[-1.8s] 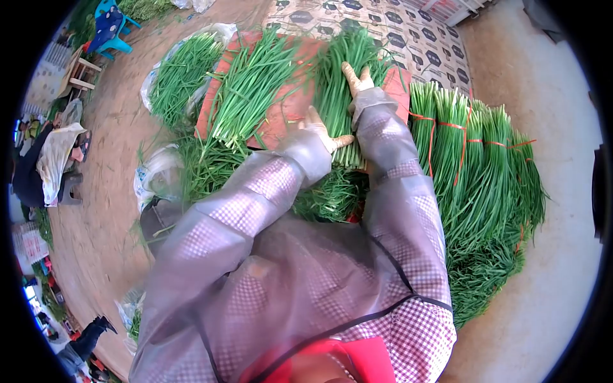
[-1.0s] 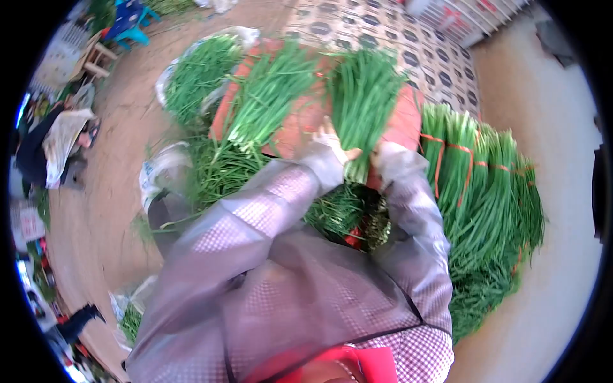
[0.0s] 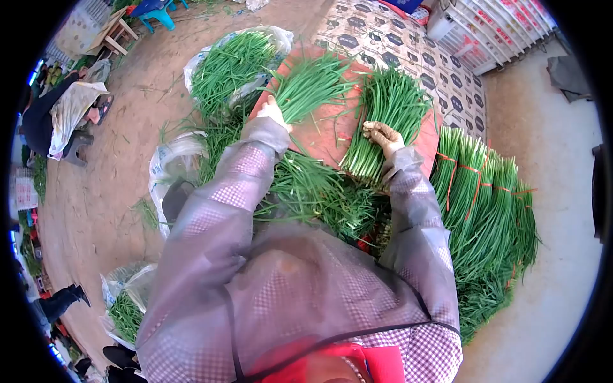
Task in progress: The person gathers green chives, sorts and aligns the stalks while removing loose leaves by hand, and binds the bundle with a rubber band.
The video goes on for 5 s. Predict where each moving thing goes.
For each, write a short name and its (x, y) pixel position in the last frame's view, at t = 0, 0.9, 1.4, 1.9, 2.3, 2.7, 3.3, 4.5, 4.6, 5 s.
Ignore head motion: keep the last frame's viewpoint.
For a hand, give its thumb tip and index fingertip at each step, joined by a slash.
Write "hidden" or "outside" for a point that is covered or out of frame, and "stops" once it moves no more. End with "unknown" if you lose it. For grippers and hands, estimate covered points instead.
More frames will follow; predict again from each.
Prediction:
bunch of green chives: (302, 91) (197, 105) (219, 89) (279, 45) (199, 107) (143, 204) (150, 229) (145, 239) (145, 240) (144, 232)
left hand: (290, 129)/(266, 96) (224, 138)/(226, 130) (241, 150)/(228, 126) (233, 103)/(216, 59) (228, 105)/(227, 74) (112, 166)/(118, 161) (114, 233)/(119, 238) (109, 238)/(116, 247) (109, 239)/(115, 245) (109, 244)/(114, 244)
right hand: (372, 132)/(367, 124) (305, 147)/(310, 114) (205, 118)/(213, 97) (248, 94)/(249, 58) (215, 130)/(205, 107) (209, 220)/(204, 207) (184, 222)/(190, 200) (170, 221)/(173, 206) (174, 211)/(176, 202) (199, 217)/(199, 189)

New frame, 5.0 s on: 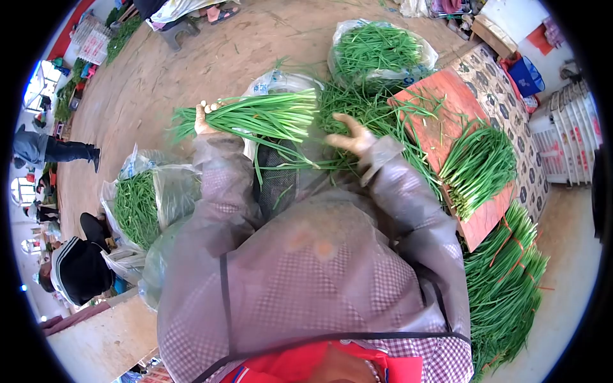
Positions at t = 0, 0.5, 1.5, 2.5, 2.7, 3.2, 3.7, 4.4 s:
bunch of green chives: (255, 117) (246, 111) (246, 111) (237, 113) (251, 107) (263, 108) (261, 117) (252, 130)
single chive stalk: (285, 151) (282, 140) (289, 137) (476, 108) (532, 123) hidden hidden hidden
left hand: (198, 105)/(206, 108) (194, 111)/(201, 111) (197, 114)/(201, 115) (195, 115)/(198, 117) (201, 112)/(210, 110) (209, 100)/(213, 104) (204, 97)/(211, 100) (205, 109)/(210, 109)
right hand: (329, 138)/(336, 119) (346, 140)/(344, 130) (326, 154)/(325, 158) (495, 145)/(488, 146) (525, 167)/(518, 165) (414, 155)/(406, 156) (329, 121)/(330, 116) (346, 163)/(345, 163)

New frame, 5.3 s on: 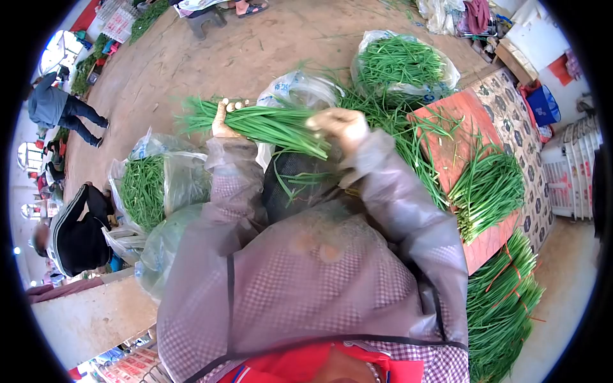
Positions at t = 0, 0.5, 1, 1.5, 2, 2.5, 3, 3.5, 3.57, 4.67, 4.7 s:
bunch of green chives: (261, 124) (277, 127) (285, 120) (278, 113) (268, 113) (256, 111) (254, 108) (281, 102) (279, 105) (296, 95) (296, 95)
left hand: (221, 102)/(227, 107) (230, 113)/(236, 117) (238, 114)/(243, 115) (223, 104)/(227, 106) (212, 104)/(216, 110) (204, 106)/(207, 111) (204, 106)/(208, 109) (223, 95)/(224, 103) (221, 95)/(222, 104) (243, 92)/(244, 98) (244, 92)/(245, 97)
right hand: (321, 119)/(317, 120) (327, 127)/(326, 129) (312, 142)/(312, 134) (351, 135)/(342, 137) (334, 138)/(335, 126) (375, 129)/(371, 128) (368, 118)/(362, 120) (296, 128)/(291, 124) (309, 134)/(304, 136) (332, 123)/(363, 59) (331, 125)/(364, 59)

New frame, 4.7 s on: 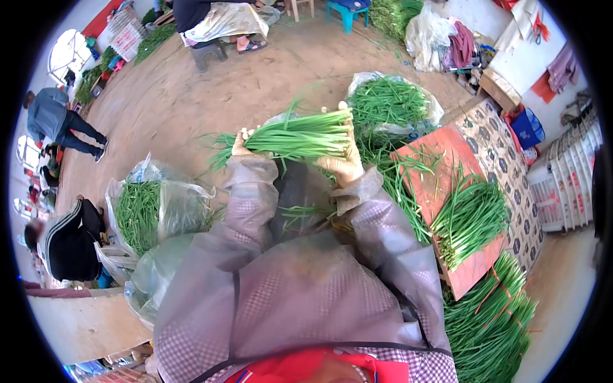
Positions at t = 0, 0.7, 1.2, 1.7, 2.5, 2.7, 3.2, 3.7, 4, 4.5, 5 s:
bunch of green chives: (289, 137) (320, 128) (329, 159) (343, 152) (389, 124) (374, 133) (377, 131) (375, 120) (368, 131) (386, 125) (385, 128)
left hand: (243, 130)/(244, 135) (286, 127)/(297, 127) (313, 131)/(304, 122) (307, 133)/(319, 136) (347, 140)/(351, 143) (364, 125)/(368, 111) (288, 144)/(295, 143) (370, 154)/(363, 140) (364, 145)/(364, 167) (359, 146)/(362, 135) (362, 130)/(362, 127)
right hand: (319, 165)/(348, 106) (368, 94)/(365, 90) (343, 113)/(343, 108) (381, 105)/(377, 95) (422, 88)/(421, 84) (385, 99)/(383, 93) (451, 98)/(449, 100) (449, 96)/(446, 95) (441, 101)/(436, 103) (442, 100)/(440, 99) (420, 98)/(418, 98)

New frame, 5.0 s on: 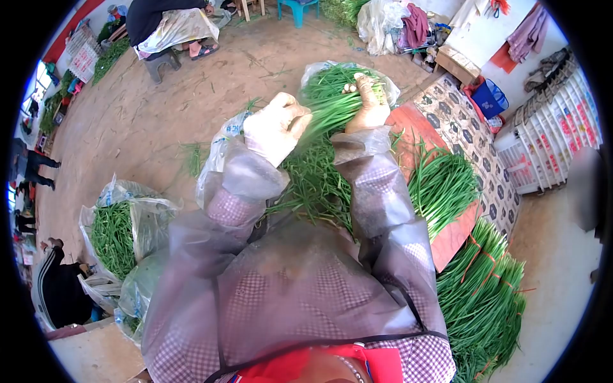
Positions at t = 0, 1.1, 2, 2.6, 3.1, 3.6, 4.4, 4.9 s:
bunch of green chives: (330, 113) (331, 117) (323, 140) (324, 132) (274, 119) (273, 127) (266, 129) (264, 131)
left hand: (306, 118)/(305, 115) (322, 130)/(320, 122) (317, 121)/(321, 126) (295, 132)/(322, 152) (286, 142)/(296, 132) (283, 148)/(294, 139) (278, 142)/(289, 135) (274, 140)/(284, 137)
right hand: (363, 78)/(362, 78) (337, 89)/(335, 88) (322, 103)/(320, 101) (311, 124)/(311, 114) (277, 219)/(278, 217) (289, 128)/(290, 134) (287, 123)/(285, 123) (297, 120)/(292, 122)

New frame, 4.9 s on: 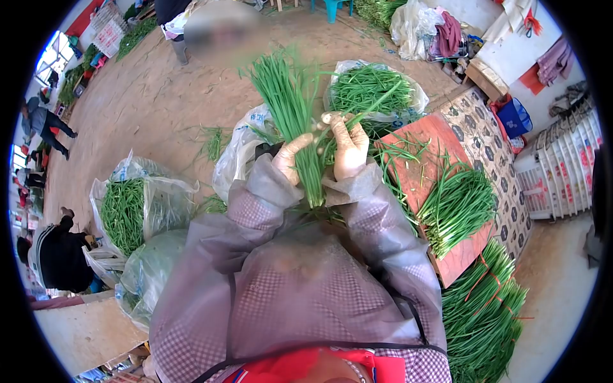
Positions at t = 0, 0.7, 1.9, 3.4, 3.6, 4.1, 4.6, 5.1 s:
bunch of green chives: (297, 124) (264, 123) (306, 146) (276, 146) (280, 144) (296, 151) (287, 143) (294, 146)
left hand: (307, 136)/(317, 134) (265, 131)/(279, 126) (309, 186)/(314, 180) (273, 178)/(283, 175) (272, 179)/(280, 178) (285, 188)/(293, 188) (288, 168)/(305, 163) (290, 153)/(316, 151)
right hand: (334, 119)/(328, 120) (367, 176)/(363, 160) (368, 106)/(360, 111) (354, 146)/(358, 122) (340, 138)/(351, 101) (362, 89)/(356, 85) (354, 149)/(355, 135) (321, 125)/(309, 142)

